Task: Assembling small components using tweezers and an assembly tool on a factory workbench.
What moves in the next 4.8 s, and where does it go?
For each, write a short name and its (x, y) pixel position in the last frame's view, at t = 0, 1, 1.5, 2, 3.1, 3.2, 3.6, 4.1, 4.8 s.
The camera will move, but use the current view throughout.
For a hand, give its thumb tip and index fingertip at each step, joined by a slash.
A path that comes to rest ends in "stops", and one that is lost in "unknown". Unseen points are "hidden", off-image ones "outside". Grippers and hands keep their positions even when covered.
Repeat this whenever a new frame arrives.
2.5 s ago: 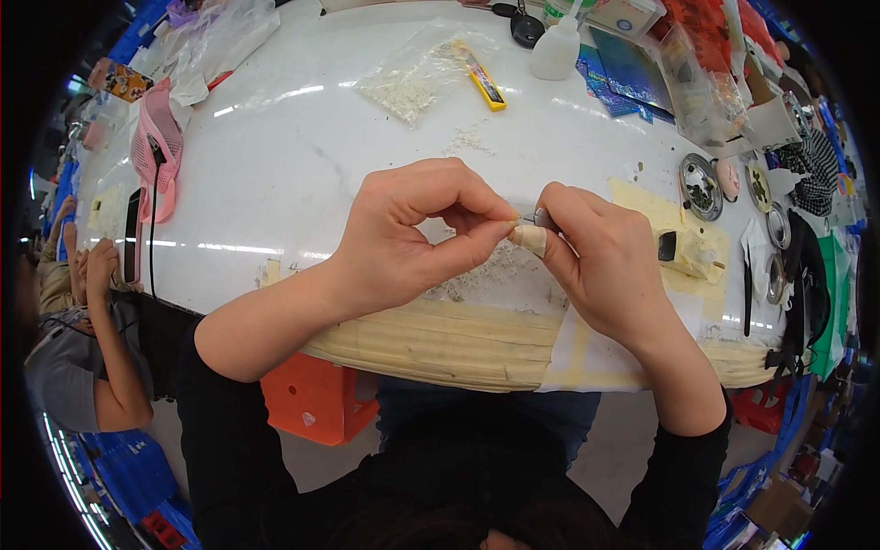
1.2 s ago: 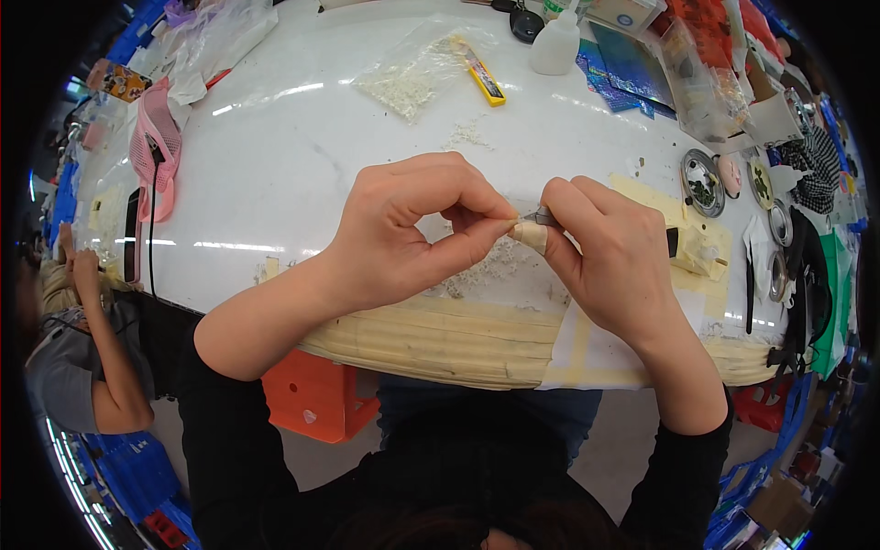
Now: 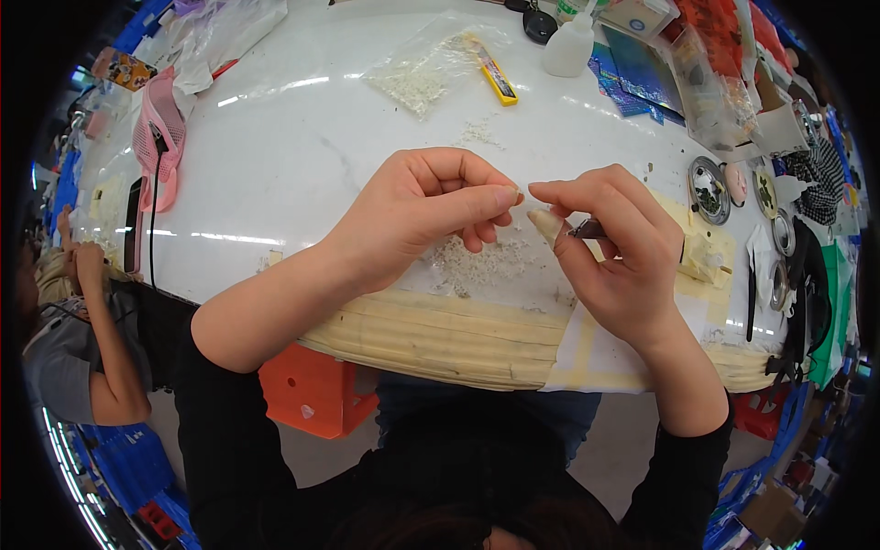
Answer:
metal craft knife: (588, 230) (596, 247) (600, 242) (603, 233) (552, 220) stops
tiny white component: (521, 192) (527, 210) (525, 213) (529, 205) (532, 219) stops
left hand: (505, 194)/(510, 201) (514, 212)/(518, 223) (512, 231)/(518, 221) (507, 218)/(517, 211) (495, 225)/(520, 215) stops
right hand: (565, 226)/(541, 191) (563, 244)/(535, 209) (575, 240)/(532, 204) (569, 232)/(545, 204) (531, 231)/(562, 225) (532, 231)/(562, 225) (538, 232)/(567, 230) (521, 238)/(568, 229) (525, 235)/(565, 228)

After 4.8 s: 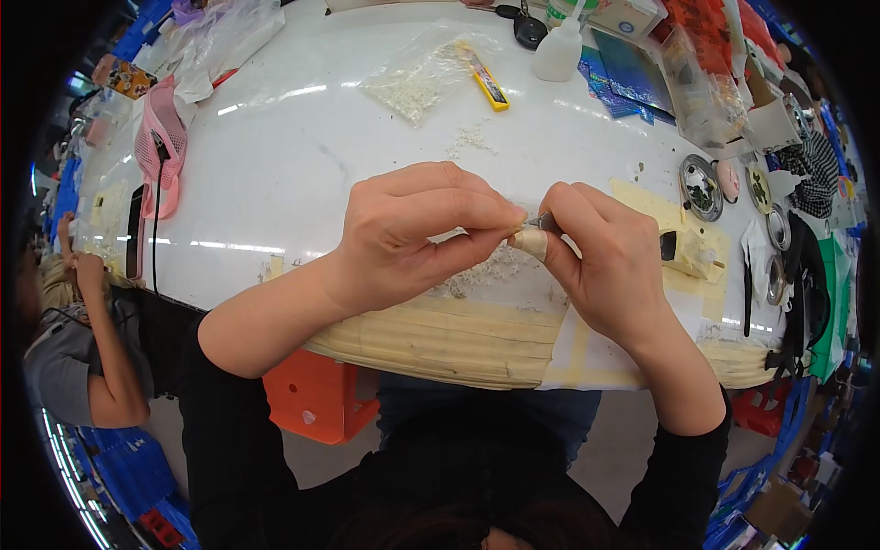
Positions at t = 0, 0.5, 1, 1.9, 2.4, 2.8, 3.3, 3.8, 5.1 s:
metal craft knife: (546, 221) (546, 225) (546, 227) (578, 200) (599, 188) (604, 186) (607, 186) (605, 191) (621, 223)
clear bag of small white parts: (414, 80) (414, 80) (414, 80) (414, 80) (414, 80) (414, 80) (415, 64) (416, 51) (414, 70)
yellow blade case: (484, 78) (484, 78) (484, 78) (484, 78) (484, 78) (484, 78) (498, 64) (486, 50) (486, 50)
right hand: (518, 236)/(556, 228) (522, 236)/(558, 230) (529, 238)/(550, 231) (540, 210)/(583, 212) (555, 195)/(596, 206) (562, 193)/(602, 206) (564, 194)/(603, 207) (562, 200)/(602, 208) (582, 217)/(566, 183)

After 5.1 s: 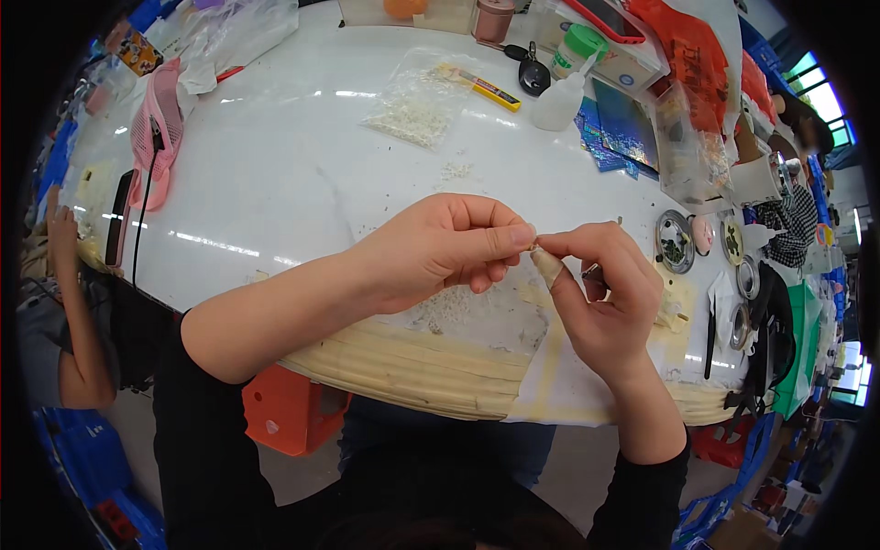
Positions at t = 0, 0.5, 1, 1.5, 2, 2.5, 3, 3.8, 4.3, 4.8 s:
metal craft knife: (594, 278) (591, 267) (578, 251) (575, 243) (571, 230) (546, 250) (543, 260) (558, 242) (546, 251) (530, 263)
left hand: (527, 228)/(522, 251) (520, 256)/(534, 243) (514, 251)/(522, 240) (514, 248)/(516, 243) (485, 246)/(487, 244) (475, 248)/(490, 239) (465, 267)/(486, 257) (471, 259)/(495, 250) (470, 253)/(487, 242) (460, 277)/(478, 263)
right hand: (559, 268)/(549, 238) (567, 265)/(556, 244) (542, 267)/(552, 239) (543, 262)/(557, 238) (551, 251)/(567, 236) (556, 262)/(560, 253) (552, 273)/(550, 256) (570, 262)/(567, 240) (566, 264)/(555, 247) (556, 278)/(541, 258)

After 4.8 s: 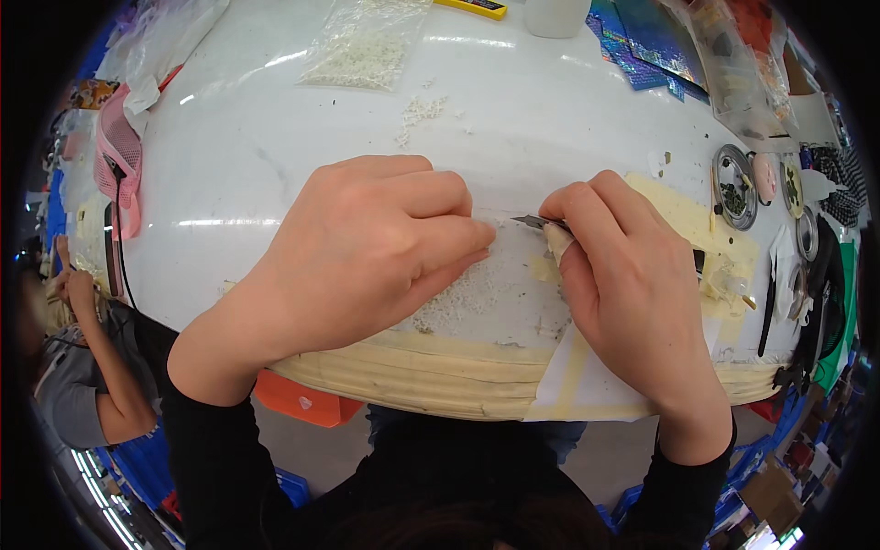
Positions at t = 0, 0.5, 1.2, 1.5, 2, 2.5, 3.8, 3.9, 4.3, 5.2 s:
metal craft knife: (550, 225) (547, 228) (542, 231) (540, 239) (535, 237) (535, 238) (529, 238) (529, 239) (529, 238) (580, 194)
tiny white component: hidden hidden (504, 225) (504, 232) (502, 232) (501, 233) (500, 235) (499, 234) (501, 234) (509, 205)
left hand: (454, 254)/(473, 235) (447, 253)/(481, 230) (460, 301)/(504, 234) (466, 310)/(501, 237) (467, 309)/(500, 236) (467, 310)/(498, 242) (466, 314)/(497, 240) (467, 315)/(496, 241) (463, 316)/(495, 245) (481, 233)/(499, 218)
right hand: (586, 244)/(564, 218) (585, 247)/(562, 219) (575, 257)/(567, 231) (573, 266)/(568, 242) (567, 263)/(561, 239) (560, 264)/(553, 243) (552, 266)/(549, 246) (552, 268)/(548, 245) (554, 274)/(547, 243) (615, 219)/(591, 187)

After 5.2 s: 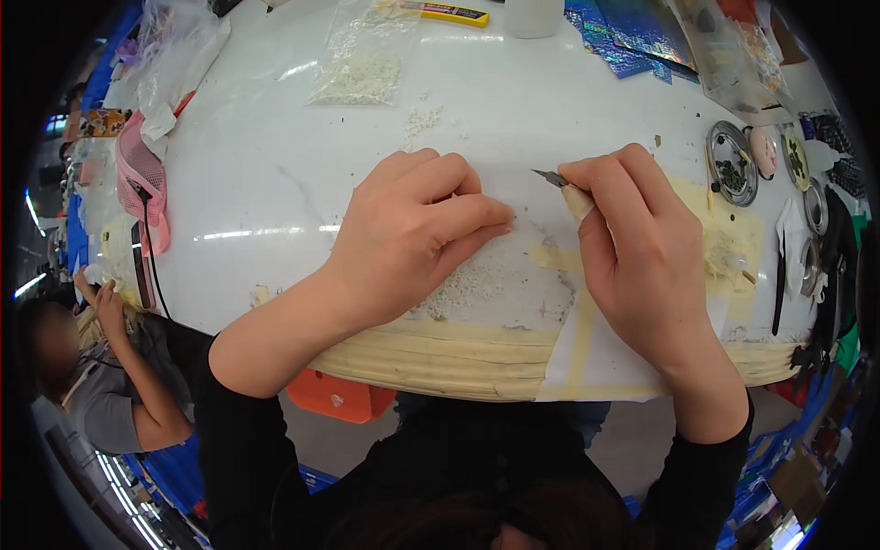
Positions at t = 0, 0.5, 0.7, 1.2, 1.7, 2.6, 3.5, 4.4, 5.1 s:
metal craft knife: (568, 183) (590, 190) (593, 184) (595, 199) (596, 243) (600, 277) (564, 237) (561, 241) (598, 280)
tiny white component: (503, 200) (504, 182) (498, 172) (481, 143) (515, 211) (535, 235) (533, 244) (531, 248) (509, 217)
left hand: (482, 227)/(496, 212) (487, 193)/(486, 185) (493, 204)/(492, 197) (478, 147)/(475, 182) (496, 196)/(504, 239) (506, 243)/(523, 228) (495, 249)/(514, 241) (496, 253)/(511, 237) (489, 219)/(497, 225)
right hand: (605, 204)/(576, 176) (593, 198)/(579, 176) (594, 189)/(585, 168) (589, 198)/(583, 186) (559, 250)/(552, 236) (570, 259)/(542, 231) (530, 244)/(583, 240) (541, 247)/(577, 244) (569, 252)/(548, 232)

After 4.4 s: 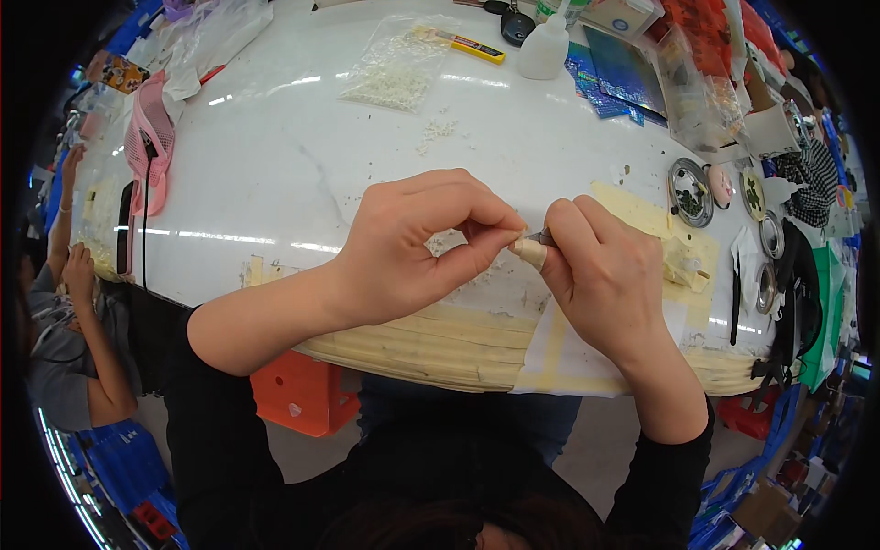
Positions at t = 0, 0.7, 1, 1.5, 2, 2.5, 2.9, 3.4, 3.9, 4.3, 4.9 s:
metal craft knife: (546, 238) (578, 267) (580, 256) (575, 236) (579, 232) (586, 235) (586, 261) (601, 250) (574, 229) (549, 231) (541, 233)
tiny white component: (525, 234) (511, 206) (510, 206) hidden hidden hidden hidden hidden hidden hidden hidden
tiny white component: hidden hidden hidden hidden (486, 227) (507, 191) (521, 228) (521, 249) (524, 221) (523, 228) (522, 232)
left hand: (495, 238)/(511, 223) (496, 205)/(499, 214) (497, 204)/(499, 214) (442, 141)/(441, 136) (472, 225)/(474, 216) (500, 185)/(499, 209) (513, 212)/(511, 238) (500, 240)/(514, 245) (502, 229)/(515, 220) (494, 229)/(511, 219) (492, 231)/(510, 225)
right hand: (528, 243)/(560, 240) (553, 247)/(541, 222) (551, 243)/(546, 225) (549, 238)/(550, 225) (554, 230)/(554, 220) (554, 235)/(550, 217) (549, 250)/(536, 230) (540, 252)/(546, 240) (533, 238)/(544, 221) (532, 241)/(553, 232) (527, 244)/(547, 236)

